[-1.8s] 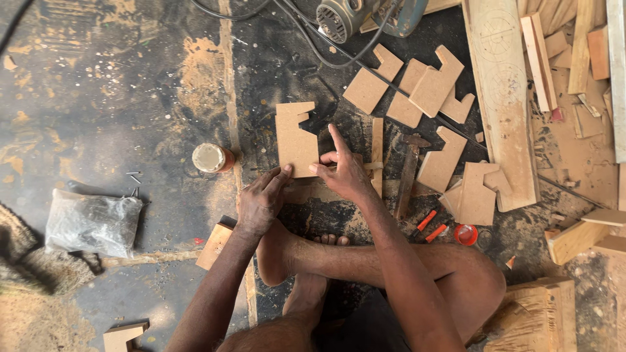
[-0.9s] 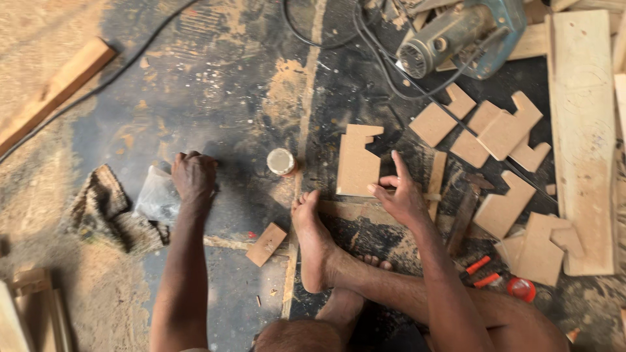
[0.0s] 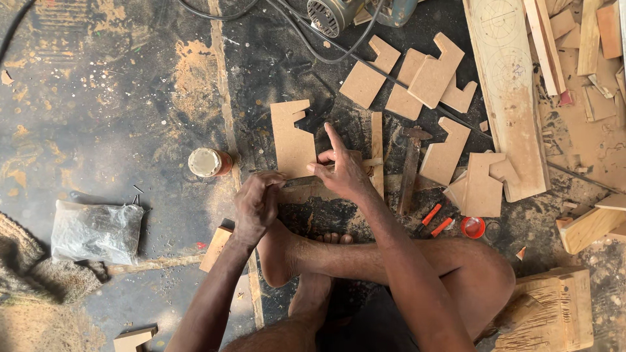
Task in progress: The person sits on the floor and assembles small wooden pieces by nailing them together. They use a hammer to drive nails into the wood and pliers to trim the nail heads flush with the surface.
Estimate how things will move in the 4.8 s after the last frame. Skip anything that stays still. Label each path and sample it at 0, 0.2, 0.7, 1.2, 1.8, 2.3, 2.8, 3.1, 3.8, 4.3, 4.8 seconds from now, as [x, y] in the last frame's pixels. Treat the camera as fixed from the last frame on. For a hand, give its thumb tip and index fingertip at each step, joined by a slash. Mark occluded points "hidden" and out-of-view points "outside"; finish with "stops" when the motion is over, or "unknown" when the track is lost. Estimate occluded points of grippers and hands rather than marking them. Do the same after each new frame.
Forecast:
hammer with wooden handle: [411, 167] [411, 167] [411, 167] [411, 167] [411, 167] [413, 168] [403, 174] [335, 191] [321, 185] stops
left hand: [278, 180]/[278, 178] [281, 179]/[286, 177] [282, 177]/[289, 177] [281, 181]/[290, 177] [286, 182]/[293, 180] [287, 186]/[294, 182] [289, 184]/[286, 177] [287, 186]/[279, 173] [287, 181]/[279, 165] stops
right hand: [309, 166]/[331, 122] [308, 164]/[331, 120] [310, 164]/[332, 121] [311, 165]/[332, 123] [312, 169]/[332, 126] [399, 191]/[442, 162] [395, 205]/[414, 176] [344, 221]/[356, 188] [339, 213]/[343, 182] [341, 207]/[345, 177] [340, 207]/[344, 178]

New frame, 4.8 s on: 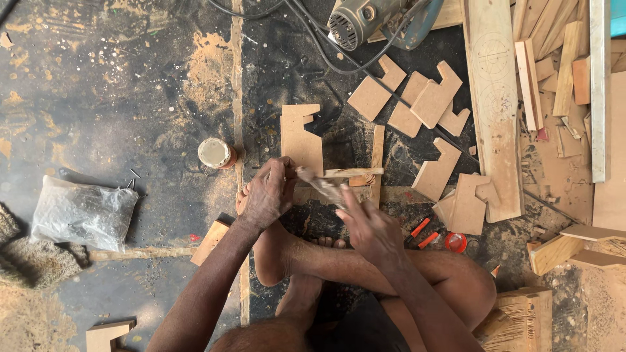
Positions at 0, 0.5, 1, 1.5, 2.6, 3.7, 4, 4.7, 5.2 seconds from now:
hammer with wooden handle: [327, 189] [336, 186] [328, 191] [347, 167] [331, 144] stops
left hand: [292, 180]/[290, 164] [293, 180]/[292, 165] [291, 184]/[291, 169] [294, 184]/[290, 172] [287, 184]/[293, 171] [287, 192]/[283, 174] [285, 189]/[282, 176] [300, 164]/[291, 155] [299, 165]/[289, 157]
right hand: [343, 212]/[349, 185] [343, 213]/[353, 186] [343, 218]/[348, 192] [337, 196]/[356, 167] [315, 167]/[334, 140] [310, 171]/[332, 140] stops

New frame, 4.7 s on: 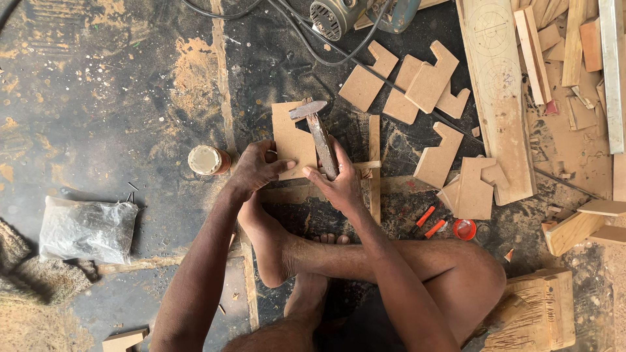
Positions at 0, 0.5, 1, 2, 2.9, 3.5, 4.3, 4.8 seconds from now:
hammer with wooden handle: [319, 139] [320, 139] [332, 149] [336, 192] [317, 192] [342, 195] [316, 195] [324, 193]
right hand: [303, 167]/[328, 132] [301, 168]/[323, 132] [329, 171]/[342, 146] [342, 218]/[351, 192] [333, 219]/[338, 191] [344, 218]/[353, 192] [332, 220]/[339, 191] [338, 218]/[344, 190]

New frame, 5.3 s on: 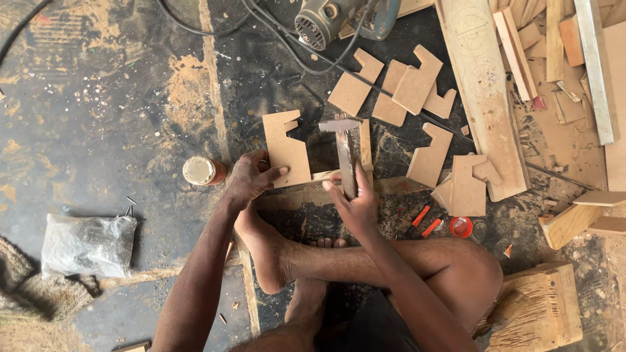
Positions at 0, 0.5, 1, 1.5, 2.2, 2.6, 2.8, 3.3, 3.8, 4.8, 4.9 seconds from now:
hammer with wooden handle: [345, 156] [323, 150] [324, 141] [316, 141] [319, 142] [318, 143] [319, 143] [318, 136] stops
left hand: [287, 169]/[279, 164] [291, 166]/[282, 161] [260, 175]/[248, 164] [131, 179]/[120, 180] [134, 189]/[130, 198] [273, 178]/[280, 172] [294, 169]/[297, 165] [295, 163]/[298, 161] stops
right hand: [328, 185]/[352, 154] [319, 175]/[341, 141] [317, 168]/[337, 136] [307, 165]/[329, 132] [314, 168]/[336, 138] [312, 168]/[335, 138] [313, 168]/[335, 138] [312, 160]/[334, 131] [313, 160]/[335, 132] [315, 157]/[331, 132] [318, 157]/[328, 133]

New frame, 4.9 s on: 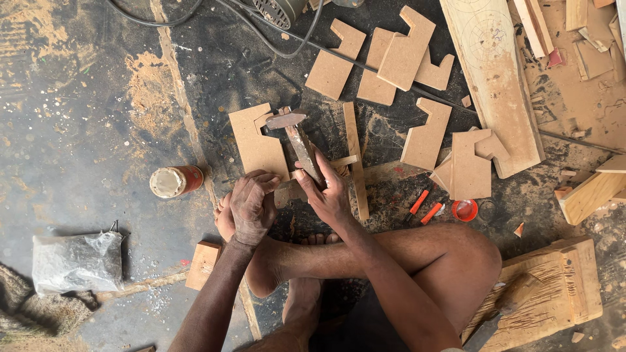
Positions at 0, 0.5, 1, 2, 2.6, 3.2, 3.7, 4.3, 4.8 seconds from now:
hammer with wooden handle: [299, 148] [298, 147] [298, 148] [309, 185] [306, 186] [313, 185] [311, 183] [319, 183] [311, 181]
small metal nail: [278, 180] [275, 181] [276, 181] [264, 180] [263, 178] [261, 177] [262, 180] hidden hidden
left hand: [272, 185]/[276, 182] [269, 184]/[271, 184] [269, 186]/[273, 183] [263, 183]/[254, 177] [263, 183]/[254, 173] [259, 184]/[252, 173] [258, 188]/[250, 177] [259, 167]/[217, 151] [265, 168]/[250, 163]
right hand: [300, 174]/[310, 145] [299, 174]/[309, 145] [299, 176]/[308, 146] [320, 214]/[320, 183] [325, 216]/[323, 182] [317, 210]/[316, 179] [324, 214]/[325, 179] [326, 214]/[334, 182] [319, 213]/[325, 180]

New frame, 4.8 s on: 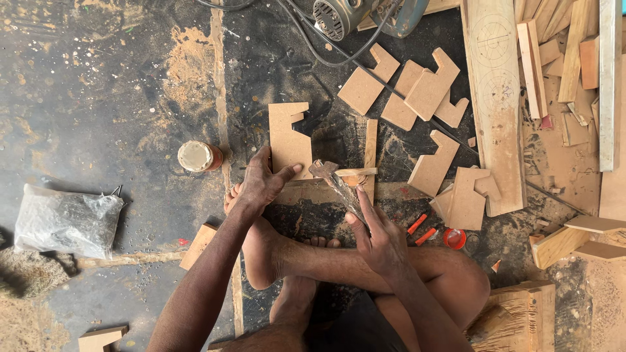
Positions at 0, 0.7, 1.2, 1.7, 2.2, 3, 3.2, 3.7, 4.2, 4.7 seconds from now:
hammer with wooden handle: [339, 188] [331, 192] [357, 190] [391, 180] [385, 189] stops
orange-handled pliers: [420, 232] [420, 232] [420, 232] [420, 232] [408, 237] [384, 249] [386, 272] [389, 276] [351, 190] [320, 166]
left hand: [301, 168]/[283, 161] [298, 172]/[282, 166] [299, 176]/[285, 164] [300, 181]/[285, 167] [301, 188]/[285, 172] [293, 179]/[279, 168] [293, 177]/[277, 169] [295, 178]/[278, 169] [292, 173]/[275, 165] [289, 162]/[273, 161]
right hand: [352, 217]/[362, 189] [351, 221]/[356, 190] [366, 223]/[379, 194] [399, 196]/[426, 178] [422, 240]/[447, 214] [398, 225]/[382, 210] [378, 252]/[377, 237] [436, 250]/[401, 229] [398, 182]/[365, 171] [346, 161]/[323, 150]

